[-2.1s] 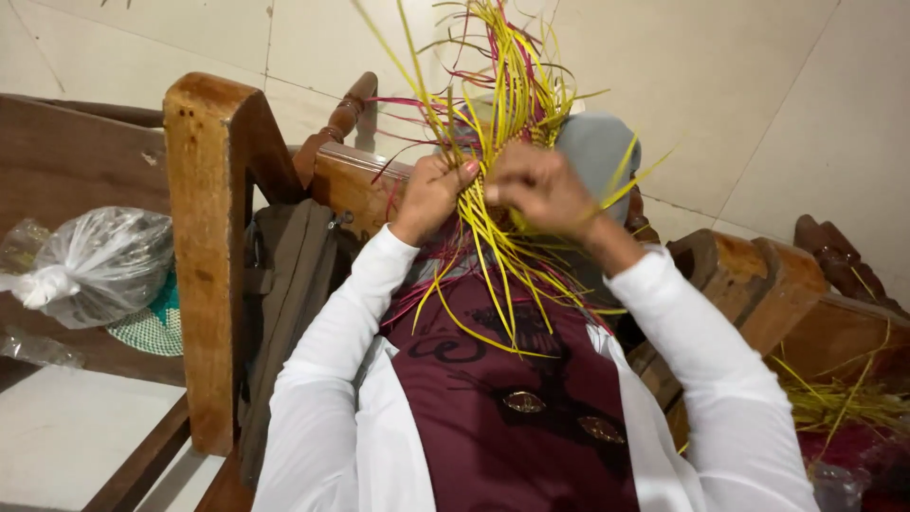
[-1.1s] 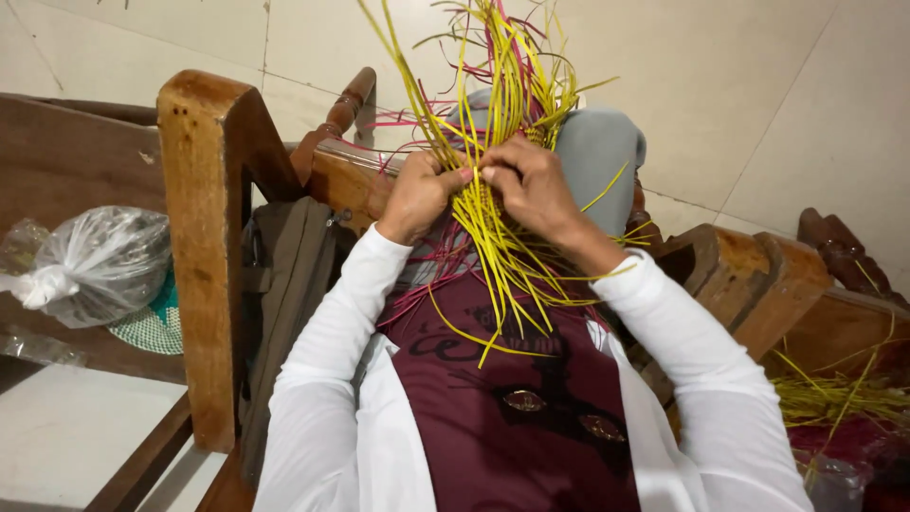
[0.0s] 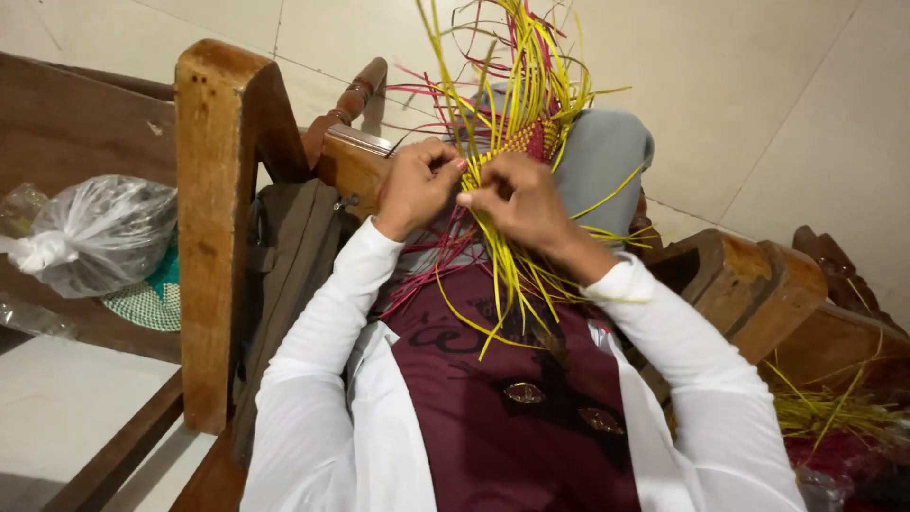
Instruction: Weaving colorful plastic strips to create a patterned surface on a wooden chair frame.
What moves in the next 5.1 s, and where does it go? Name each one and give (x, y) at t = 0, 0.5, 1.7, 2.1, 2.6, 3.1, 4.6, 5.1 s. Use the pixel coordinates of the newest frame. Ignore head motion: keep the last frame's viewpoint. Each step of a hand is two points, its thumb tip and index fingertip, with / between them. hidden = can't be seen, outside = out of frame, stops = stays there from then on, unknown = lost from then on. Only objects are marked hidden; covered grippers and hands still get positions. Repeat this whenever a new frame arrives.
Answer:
yellow and pink woven strip piece: (509, 151) (508, 149) (499, 154) (507, 158) (509, 161) (504, 170) (510, 159) (512, 157)
left hand: (465, 160)/(465, 164) (442, 171)/(446, 168) (458, 158)/(468, 160) (462, 150)/(466, 163) (493, 177)/(485, 173) (483, 183)/(480, 173) (490, 173)/(489, 169) (489, 181)/(493, 174)
right hand: (463, 197)/(482, 183) (486, 174)/(489, 161) (479, 165)/(490, 174) (481, 242)/(483, 246) (501, 252)/(510, 255) (497, 201)/(494, 196) (497, 166)/(496, 164) (498, 157)/(490, 157)

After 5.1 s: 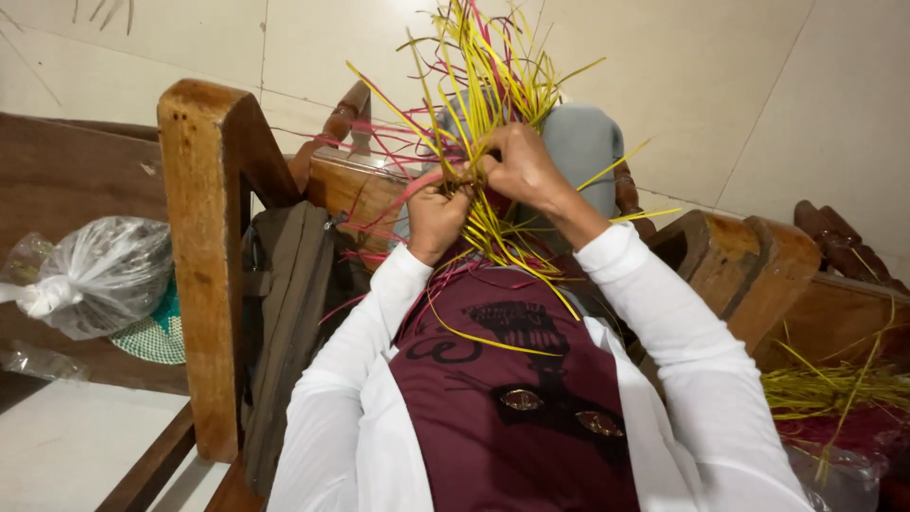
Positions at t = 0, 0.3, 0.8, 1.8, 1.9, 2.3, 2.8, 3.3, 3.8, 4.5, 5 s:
yellow and pink woven strip piece: (492, 156) (489, 164) (493, 161) (486, 167) (487, 167) (480, 172) (480, 169) (487, 164) stops
left hand: (472, 183)/(475, 175) (474, 174)/(466, 177) (472, 183)/(475, 172) (446, 189)/(445, 190) (446, 189)/(445, 196) (441, 185)/(444, 187) (441, 191)/(448, 184) (450, 191)/(454, 191) (452, 183)/(459, 172) (462, 180)/(465, 178) (472, 180)/(480, 181)
right hand: (478, 158)/(470, 159) (519, 69)/(507, 65) (481, 177)/(475, 173) (486, 195)/(488, 177) (480, 198)/(462, 177) (459, 187)/(467, 176) (436, 188)/(440, 181) (462, 208)/(460, 206) (453, 171)/(459, 166) (469, 170)/(474, 151) (468, 170)/(459, 169)

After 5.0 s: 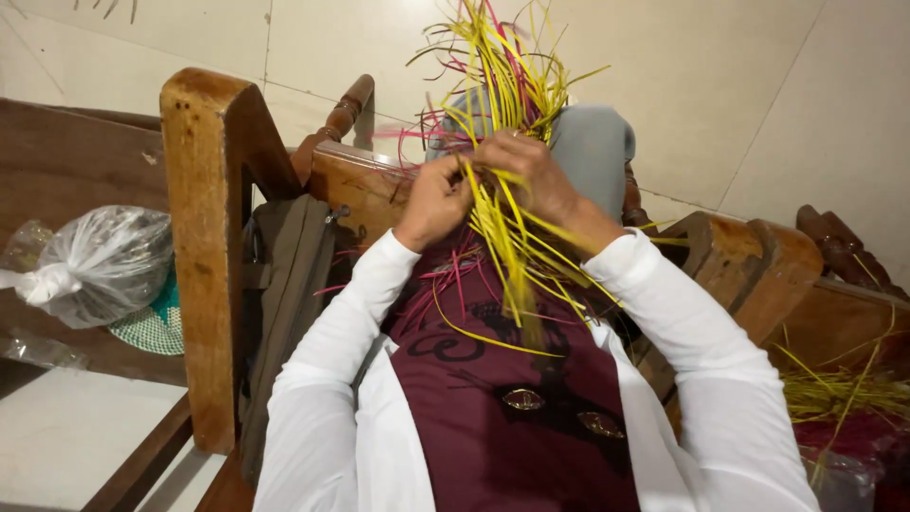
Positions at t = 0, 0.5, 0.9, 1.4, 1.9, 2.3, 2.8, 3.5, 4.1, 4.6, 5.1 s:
left hand: (477, 177)/(485, 178) (482, 174)/(493, 174) (485, 165)/(495, 164) (484, 166)/(490, 166) (486, 171)/(503, 158) (492, 173)/(490, 166) (490, 169)/(500, 153) (453, 181)/(450, 184) (451, 182)/(456, 186) (460, 181)/(466, 183) (459, 177)/(465, 175)
right hand: (473, 166)/(464, 166) (487, 159)/(483, 163) (495, 172)/(488, 178) (503, 179)/(495, 180) (501, 160)/(500, 160) (506, 241)/(494, 248) (502, 164)/(505, 156) (487, 183)/(469, 166) (447, 184)/(453, 172) (464, 196)/(460, 194) (468, 175)/(473, 179)

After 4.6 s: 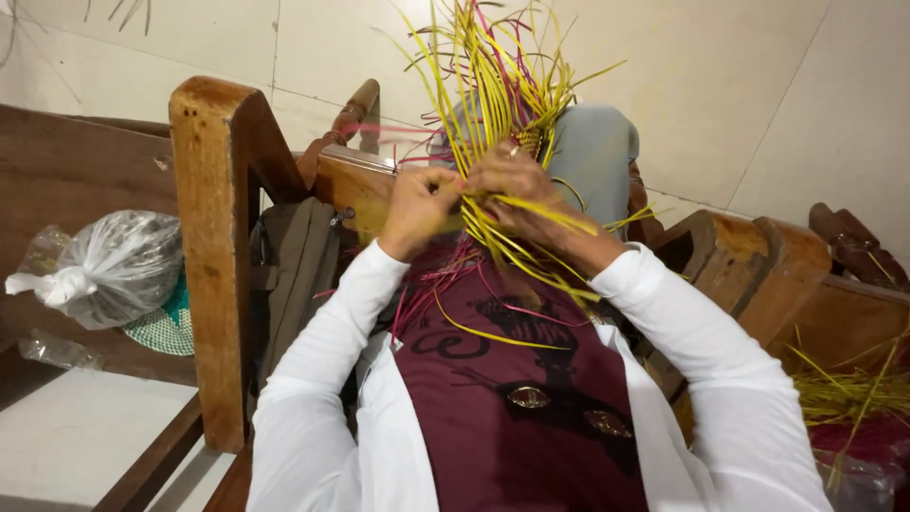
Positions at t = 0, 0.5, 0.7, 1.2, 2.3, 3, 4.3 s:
left hand: (462, 182)/(468, 184) (461, 178)/(467, 177) (470, 177)/(477, 186) (469, 178)/(475, 181) (489, 171)/(491, 165) (480, 169)/(494, 160) (488, 177)/(487, 164)
right hand: (466, 197)/(462, 196) (470, 176)/(475, 180) (482, 183)/(472, 177) (486, 194)/(470, 195) (483, 170)/(487, 148) (494, 145)/(495, 136) (499, 164)/(498, 163)

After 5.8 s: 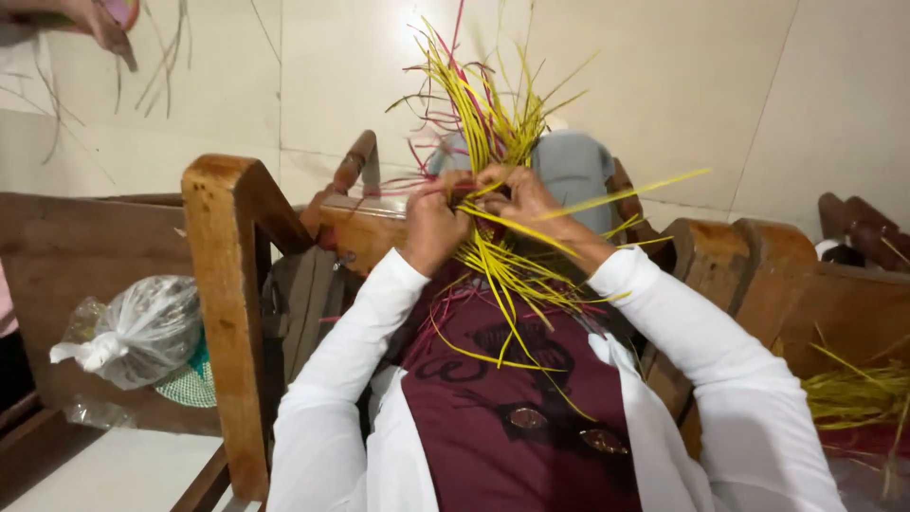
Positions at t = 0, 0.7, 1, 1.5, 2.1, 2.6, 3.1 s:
yellow and pink woven strip piece: (495, 185) (479, 192) (475, 189) (478, 191) (488, 195) (485, 193) (515, 186)
left hand: (471, 200)/(475, 180) (433, 201)/(436, 204) (435, 205)/(442, 201) (442, 203)/(450, 203) (438, 222)/(453, 216) (453, 210)/(465, 218) (470, 219)/(475, 221)
right hand: (476, 205)/(471, 189) (478, 221)/(466, 191) (434, 206)/(433, 203) (440, 206)/(446, 212) (458, 224)/(458, 220) (458, 225)/(457, 226) (475, 211)/(474, 204)

